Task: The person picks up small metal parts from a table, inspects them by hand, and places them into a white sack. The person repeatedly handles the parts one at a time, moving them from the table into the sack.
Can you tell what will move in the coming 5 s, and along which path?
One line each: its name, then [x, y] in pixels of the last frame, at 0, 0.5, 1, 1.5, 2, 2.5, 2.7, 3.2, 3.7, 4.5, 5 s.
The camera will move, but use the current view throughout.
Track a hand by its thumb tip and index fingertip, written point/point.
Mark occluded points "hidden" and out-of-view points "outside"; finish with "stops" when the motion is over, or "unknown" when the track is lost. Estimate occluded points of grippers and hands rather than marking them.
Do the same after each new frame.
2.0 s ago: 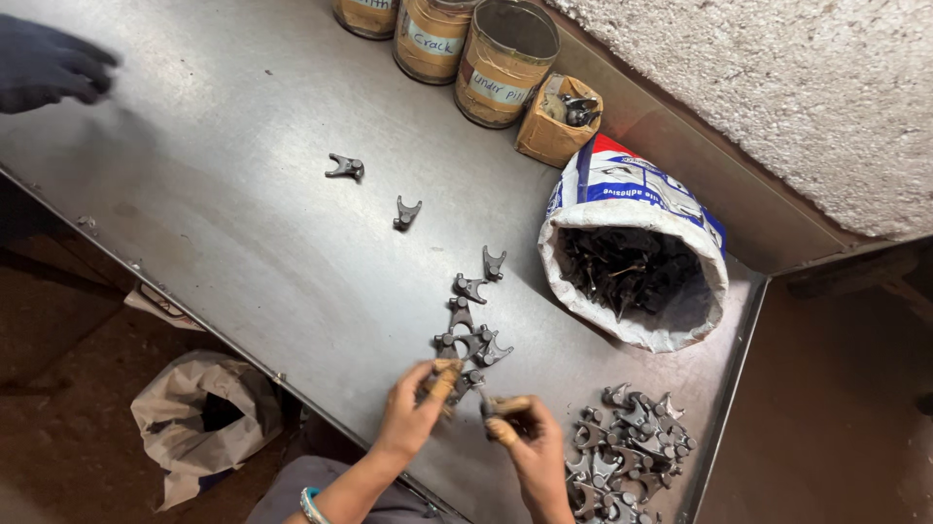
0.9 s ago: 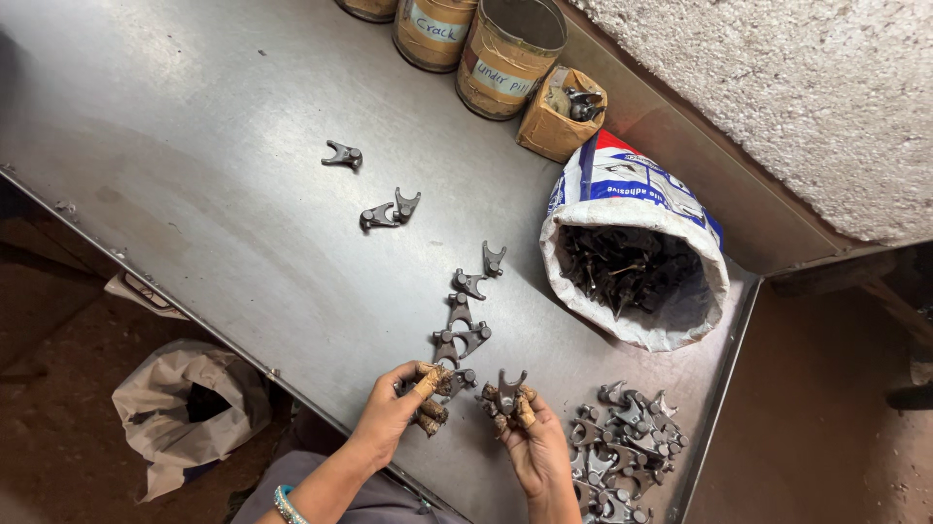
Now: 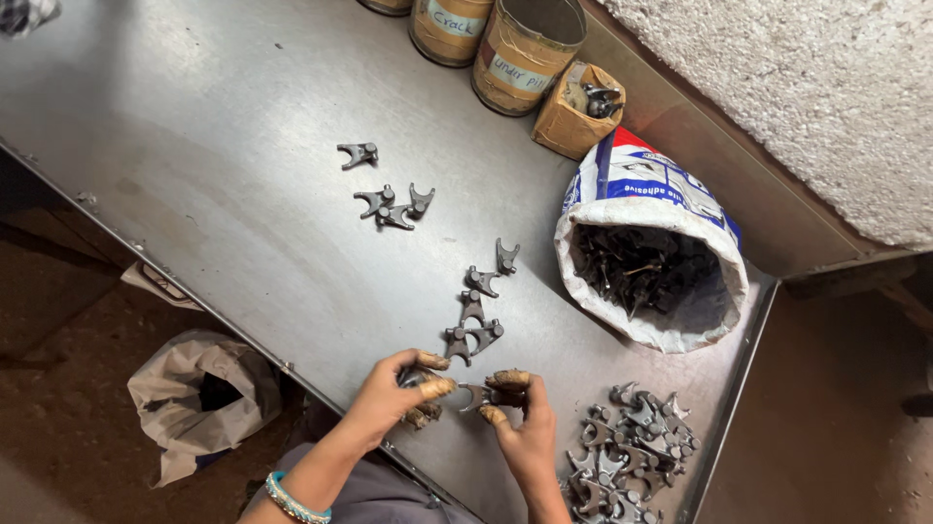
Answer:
small metal fork part: [484, 396] [536, 418] [637, 450] hidden hidden hidden hidden hidden hidden hidden hidden
small metal fork part: [484, 336] [484, 336] [484, 336] [484, 336] [489, 353] [478, 356] [488, 387] [520, 401] [453, 388] hidden hidden
handful of metal fork parts: [417, 390] [409, 390] [366, 366] [367, 357] hidden hidden hidden hidden hidden hidden hidden
handful of metal fork parts: [394, 207] [394, 207] [394, 207] [394, 207] [394, 207] [383, 198] [410, 232] [469, 301] [423, 397] [413, 391] [423, 402]
small metal fork part: hidden hidden hidden hidden hidden hidden hidden [466, 350] [487, 368] [515, 393] [447, 389]
left hand: [443, 385]/[444, 371] [434, 387]/[435, 370] [387, 363]/[390, 342] [396, 355]/[393, 330] [367, 227]/[294, 168] [392, 209]/[382, 151] [407, 253]/[407, 194] [460, 331]/[445, 284] [431, 358]/[446, 361] [412, 353]/[439, 342] [424, 367]/[442, 366]
right hand: [487, 407]/[502, 380] [542, 434]/[562, 413] [626, 463]/[663, 462] [609, 512]/[620, 488] [486, 376]/[486, 333] [480, 375]/[480, 354] [483, 405]/[497, 380] [536, 411]/[530, 393] [477, 395]/[483, 366] [537, 401]/[534, 386] [465, 375]/[476, 348]

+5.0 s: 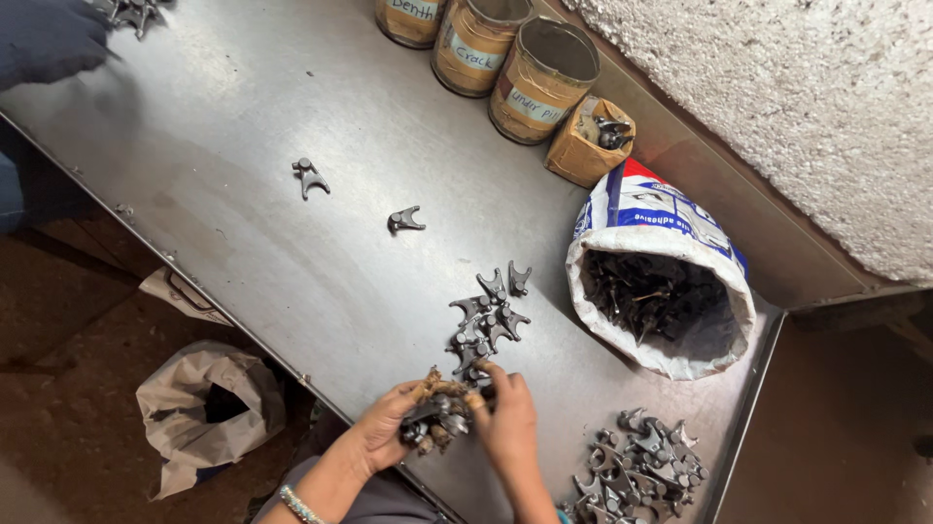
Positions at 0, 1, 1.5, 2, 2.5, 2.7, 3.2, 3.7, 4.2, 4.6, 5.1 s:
white printed sack of metal parts: [660, 277] [660, 277] [660, 277] [649, 272] [628, 298] [637, 293] [718, 237] [676, 284] [690, 270] stops
handful of metal fork parts: [433, 419] [516, 354] hidden hidden hidden hidden hidden hidden hidden hidden hidden
small metal fork part: [478, 376] [565, 385] hidden hidden hidden hidden hidden hidden hidden hidden hidden
cluster of metal fork parts: hidden hidden hidden hidden hidden hidden hidden [393, 198] [393, 198] [381, 177] [441, 298]
left hand: [432, 384]/[450, 385] [527, 321]/[538, 330] [609, 290]/[609, 276] [575, 259]/[534, 268] [536, 276]/[508, 284] [565, 247]/[549, 269] [623, 175]/[591, 207] [584, 243]/[538, 266] [375, 265]/[324, 199] [368, 256]/[333, 172] [438, 352]/[440, 282]
right hand: [472, 395]/[484, 368] [586, 380]/[583, 378] [632, 326]/[641, 316] [648, 341]/[659, 361] [616, 369]/[624, 375] [638, 335]/[629, 347] [733, 296]/[713, 303] [679, 337]/[670, 367] [575, 298]/[567, 273] [375, 186]/[378, 151] [458, 307]/[454, 277]

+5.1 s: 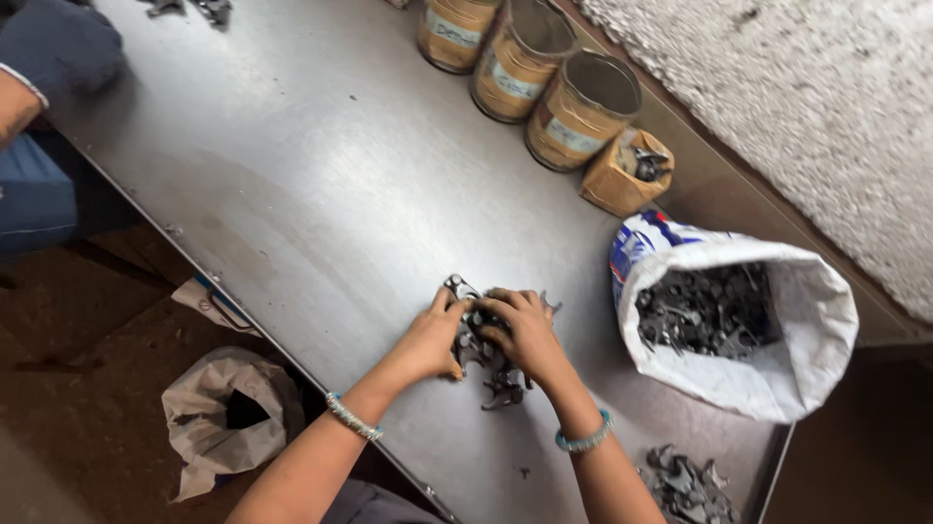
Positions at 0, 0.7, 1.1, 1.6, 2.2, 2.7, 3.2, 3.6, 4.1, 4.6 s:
cluster of metal fork parts: [481, 332] [527, 353] stops
small metal fork part: hidden [503, 449] [525, 453] [464, 424] hidden hidden hidden hidden hidden hidden
handful of metal fork parts: hidden hidden hidden [461, 424] [461, 415] [470, 433] [462, 429] [487, 444] [458, 432] [482, 440]
small metal fork part: hidden hidden hidden hidden hidden hidden [548, 379] [548, 379] [558, 397] [529, 424]
left hand: [462, 374]/[467, 304] [442, 367]/[454, 290] [479, 420]/[469, 337] [461, 389]/[470, 395] [481, 403]/[476, 383] [470, 397]/[481, 401] [467, 397]/[476, 399] [481, 404]/[507, 418] [452, 392]/[480, 402] [481, 399]/[510, 405]
right hand: [485, 331]/[483, 301] [509, 474]/[518, 449] [543, 461]/[536, 449] [508, 425]/[518, 395] [556, 435]/[560, 416] [511, 409]/[510, 381] [543, 431]/[556, 426] [545, 421]/[540, 411] [553, 399]/[562, 386] [545, 418]/[547, 402]

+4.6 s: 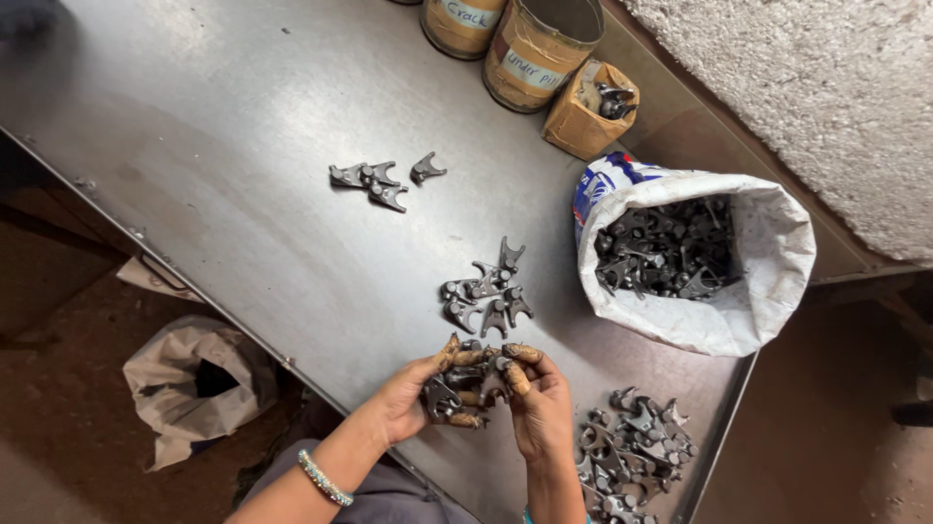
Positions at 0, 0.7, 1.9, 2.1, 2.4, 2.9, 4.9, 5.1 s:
small metal fork part: [497, 376] [543, 414] hidden hidden hidden hidden hidden hidden
handful of metal fork parts: hidden hidden [457, 367] [470, 379] [485, 391] [452, 399] hidden [450, 356]
left hand: [447, 353]/[477, 357] [444, 342]/[475, 352] [441, 361]/[459, 329] [441, 364]/[444, 337] [460, 368]/[470, 367] [458, 374]/[461, 376] [458, 300]/[486, 315] [447, 315]/[474, 329]
right hand: [513, 369]/[515, 353] [559, 415]/[566, 399] [445, 389]/[479, 359] [464, 393]/[491, 373] [505, 389]/[505, 365] [498, 383]/[491, 393] [494, 326]/[502, 310] [504, 367]/[509, 351]

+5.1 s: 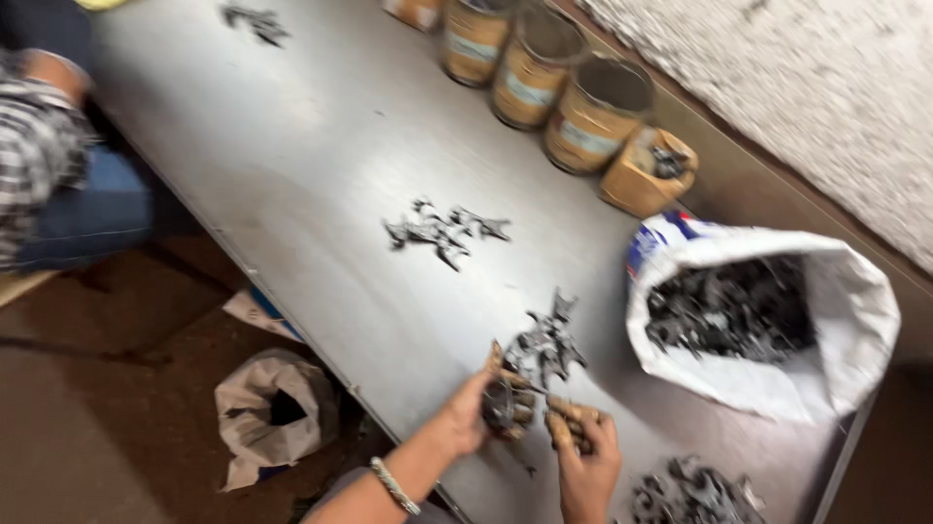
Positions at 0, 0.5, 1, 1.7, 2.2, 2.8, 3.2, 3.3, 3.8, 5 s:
handful of metal fork parts: [500, 403] [490, 381] [490, 412] [486, 405] [507, 407] [498, 429] [492, 415] [497, 410] [658, 306] hidden
small metal fork part: hidden hidden [530, 364] [530, 364] [530, 364] [533, 382] [553, 396] [563, 401] [719, 360] hidden
left hand: [499, 361]/[525, 378] [519, 361]/[511, 322] [522, 411]/[522, 372] [487, 370]/[506, 373] [522, 373]/[537, 376] [499, 396]/[517, 412] [492, 387]/[508, 396] [496, 383]/[513, 391] [658, 309]/[664, 288] [517, 413]/[519, 416]
right hand: [554, 421]/[561, 404] [500, 419]/[522, 396] [537, 452]/[557, 448] [547, 409]/[557, 392] [544, 457]/[561, 436] [544, 410]/[549, 389] [563, 413]/[567, 398] [579, 419]/[575, 401] [681, 350]/[700, 339] [563, 441]/[561, 427]

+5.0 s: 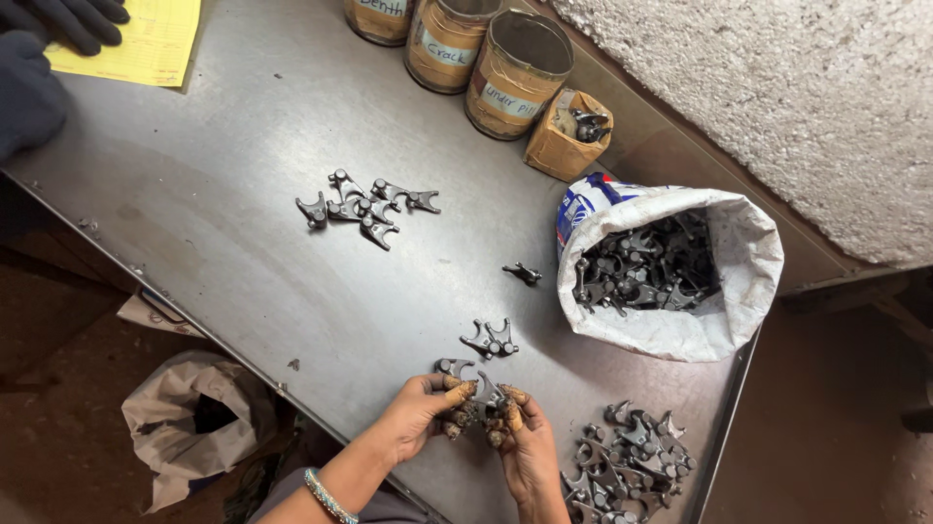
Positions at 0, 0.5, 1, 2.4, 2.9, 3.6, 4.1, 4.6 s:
handful of metal fork parts: [458, 412] [438, 387] [452, 387] [416, 389] [455, 419] [437, 392] [437, 393] [504, 358]
small metal fork part: [500, 341] [500, 341] [500, 341] [480, 375] [500, 389] hidden hidden hidden
small metal fork part: [522, 272] [522, 272] [522, 272] [522, 272] [522, 272] [522, 270] [524, 376] [572, 384]
left hand: [464, 386]/[466, 389] [462, 365]/[454, 366] [465, 364]/[459, 366] [435, 365]/[442, 361] [474, 384]/[481, 394] [438, 351]/[466, 359] [440, 354]/[469, 364] [511, 306]/[530, 321]
right hand: [509, 405]/[506, 392] [492, 367]/[507, 348] [548, 390]/[538, 386] [475, 385]/[482, 362] [516, 391]/[520, 367] [528, 290]/[534, 249] [537, 379]/[533, 350] [601, 383]/[584, 379]

